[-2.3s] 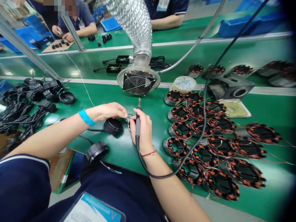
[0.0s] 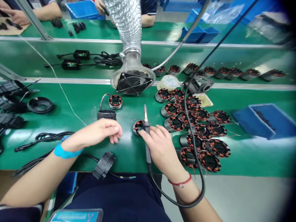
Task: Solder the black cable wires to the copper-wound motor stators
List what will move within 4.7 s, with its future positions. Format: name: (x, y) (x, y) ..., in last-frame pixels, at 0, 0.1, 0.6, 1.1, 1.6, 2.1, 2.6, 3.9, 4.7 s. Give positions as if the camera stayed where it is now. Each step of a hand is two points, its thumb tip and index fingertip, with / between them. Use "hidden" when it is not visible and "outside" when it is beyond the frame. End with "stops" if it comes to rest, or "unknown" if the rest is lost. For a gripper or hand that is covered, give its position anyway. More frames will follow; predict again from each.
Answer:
soldering iron: (148, 139) (146, 138) (143, 134) (143, 136) (141, 131) (144, 130) (151, 132) (175, 134) (164, 135)
black cable with round cap: (104, 165) (104, 165) (104, 165) (104, 165) (104, 165) (104, 165) (104, 165) (104, 165) (106, 133)
thin silver solder wire: (59, 83) (59, 83) (59, 83) (59, 83) (59, 83) (59, 83) (57, 65) (67, 84) (67, 84)
left hand: (121, 132)/(121, 139) (120, 135)/(120, 142) (121, 129)/(121, 133) (126, 132)/(123, 133) (127, 128)/(123, 133) (129, 134)/(127, 136) (105, 76)/(106, 77) (152, 111)/(156, 104) (111, 145)/(120, 138)
right hand: (148, 138)/(139, 133) (145, 137)/(135, 132) (131, 138)/(131, 124) (129, 138)/(133, 125) (130, 136)/(131, 123) (133, 132)/(137, 117) (142, 131)/(143, 114) (161, 129)/(174, 119) (156, 130)/(159, 120)

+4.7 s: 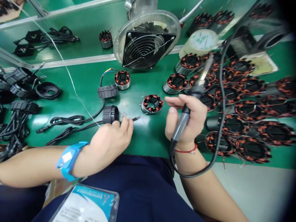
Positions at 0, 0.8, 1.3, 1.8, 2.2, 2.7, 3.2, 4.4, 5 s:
soldering iron: (185, 115) (155, 117) (155, 118) (158, 119) (193, 120) (194, 131) (190, 129) (171, 111) (159, 110)
black cable with round cap: (111, 115) (111, 120) (112, 125) (111, 126) (117, 119) (120, 118) (120, 118) (119, 120) (117, 121)
left hand: (118, 128)/(128, 121) (118, 122)/(120, 118) (130, 115)/(126, 119) (137, 114)/(133, 117) (138, 98)/(136, 101) (136, 99)/(135, 102) (138, 99)/(136, 101) (138, 97)/(137, 100) (137, 97)/(135, 101)
right hand: (172, 109)/(178, 95) (133, 116)/(140, 99) (131, 116)/(144, 97) (139, 115)/(150, 100) (174, 105)/(179, 89) (173, 119)/(168, 111) (173, 118)/(168, 111) (153, 102)/(155, 86) (145, 105)/(150, 88)

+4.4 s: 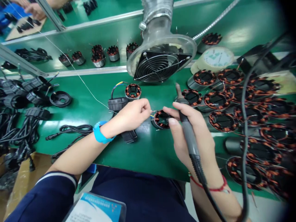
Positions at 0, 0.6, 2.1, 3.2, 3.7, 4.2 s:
soldering iron: (188, 133) (173, 128) (179, 126) (171, 131) (169, 123) (201, 157)
left hand: (149, 111)/(148, 115) (148, 111)/(146, 116) (153, 117)/(155, 123) (146, 116)/(146, 121) stops
right hand: (167, 120)/(170, 104) (157, 121)/(164, 105) (157, 120)/(170, 105) (153, 124)/(161, 109) (154, 117)/(160, 103) (178, 141)/(185, 129)

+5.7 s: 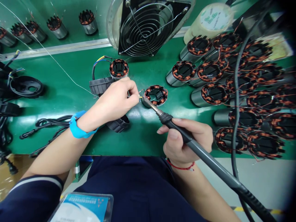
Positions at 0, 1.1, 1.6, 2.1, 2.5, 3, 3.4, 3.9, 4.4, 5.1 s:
soldering iron: (194, 145) (160, 112) (167, 110) (166, 111) (158, 104) (199, 141) (196, 137) (195, 137) (192, 136) (165, 117)
copper-wound motor stator: (155, 96) (150, 95) (154, 94) (149, 95) (147, 95) (151, 95) (151, 95) (151, 95) (151, 95) (148, 95)
left hand: (132, 97)/(133, 101) (135, 96)/(136, 101) (140, 100)/(143, 103) (135, 98)/(137, 102) (134, 94)/(136, 98) (134, 96)/(134, 100) (135, 95)/(135, 100) (133, 95)/(133, 99) (134, 94)/(133, 98) (134, 93)/(135, 96)
right hand: (168, 129)/(173, 119) (146, 104)/(149, 85) (148, 102)/(154, 81) (150, 104)/(148, 84) (142, 100)/(143, 79) (167, 126)/(174, 115) (165, 124)/(169, 114) (168, 125)/(172, 114) (167, 123)/(176, 108) (149, 107)/(148, 89)

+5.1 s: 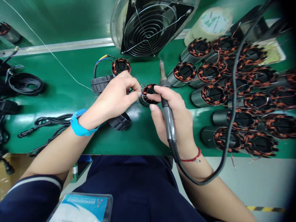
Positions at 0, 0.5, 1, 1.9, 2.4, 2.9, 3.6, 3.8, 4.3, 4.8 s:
soldering iron: (168, 116) (159, 104) (161, 105) (166, 106) (168, 105) (168, 107) (162, 108) (162, 109) (167, 113) (161, 110)
copper-wound motor stator: (121, 68) (121, 68) (121, 68) (121, 68) (121, 68) (121, 68) (121, 68) (121, 68) (119, 66) (82, 27)
copper-wound motor stator: (150, 95) (149, 98) (155, 98) (166, 102) (166, 103) (169, 104) (178, 101) (179, 104) (128, 92) (93, 52)
black cable with round cap: (101, 84) (101, 84) (101, 84) (101, 84) (101, 84) (101, 84) (101, 84) (101, 84) (88, 81) (69, 59)
black cable with round cap: (120, 121) (116, 116) (119, 114) (126, 112) (125, 113) (123, 114) (130, 122) (130, 129) (97, 110) (87, 74)
left hand: (136, 93)/(137, 95) (135, 98)/(129, 103) (141, 92)/(136, 101) (147, 94)/(143, 96) (147, 102)/(136, 103) (135, 102)/(131, 103) (149, 95)/(143, 105) (148, 106)/(143, 113) (125, 87)/(117, 77) (100, 53)/(97, 52)
right hand: (152, 107)/(152, 88) (146, 103)/(147, 84) (152, 103)/(152, 83) (160, 100)/(160, 79) (161, 100)/(161, 80) (162, 101)/(160, 82) (153, 102)/(151, 86) (154, 100)/(151, 87) (157, 102)/(156, 85) (151, 101)/(148, 91)

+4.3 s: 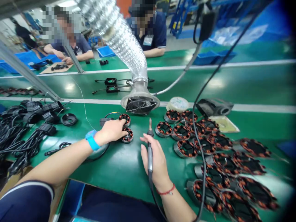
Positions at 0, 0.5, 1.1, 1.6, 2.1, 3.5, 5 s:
soldering iron: (150, 154) (149, 152) (151, 145) (150, 151) (152, 152) (150, 153) hidden
copper-wound motor stator: (124, 120) (111, 101) (117, 78) (117, 78) (117, 78) hidden hidden
copper-wound motor stator: (127, 135) (113, 109) (127, 89) (127, 89) (127, 89) hidden hidden
black cable with round cap: (106, 122) (99, 107) (111, 87) (112, 89) (106, 88) (58, 94) (58, 94)
black cable with round cap: (105, 142) (106, 117) (118, 96) stops
pair of black cables with round caps: hidden hidden hidden hidden hidden (47, 127) (63, 121)
left hand: (127, 130)/(124, 122) (117, 107)/(115, 106) (120, 82)/(117, 82) (100, 101)/(98, 98) (102, 111)/(97, 110) (116, 158)/(112, 160) (66, 128)/(68, 124)

